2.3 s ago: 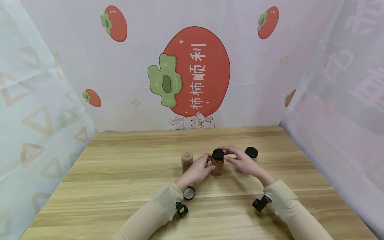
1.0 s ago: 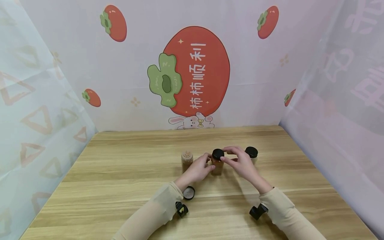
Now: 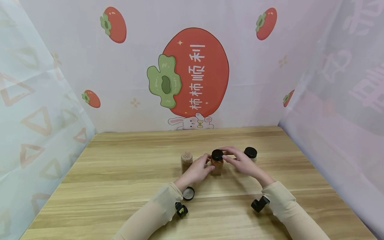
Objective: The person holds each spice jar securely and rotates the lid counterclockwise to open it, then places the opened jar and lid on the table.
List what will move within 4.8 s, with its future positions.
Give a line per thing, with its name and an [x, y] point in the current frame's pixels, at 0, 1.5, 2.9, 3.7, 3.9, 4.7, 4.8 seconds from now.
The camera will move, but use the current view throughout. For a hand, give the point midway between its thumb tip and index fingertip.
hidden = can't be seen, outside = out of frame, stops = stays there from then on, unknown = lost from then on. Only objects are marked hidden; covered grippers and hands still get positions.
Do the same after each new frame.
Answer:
black spice jar lid: [217, 155] [218, 154] [217, 154] [219, 151] [220, 151] [223, 148] [223, 148]
right hand: [221, 154] [220, 154] [219, 154] [220, 151] [221, 150] [225, 147] [225, 147]

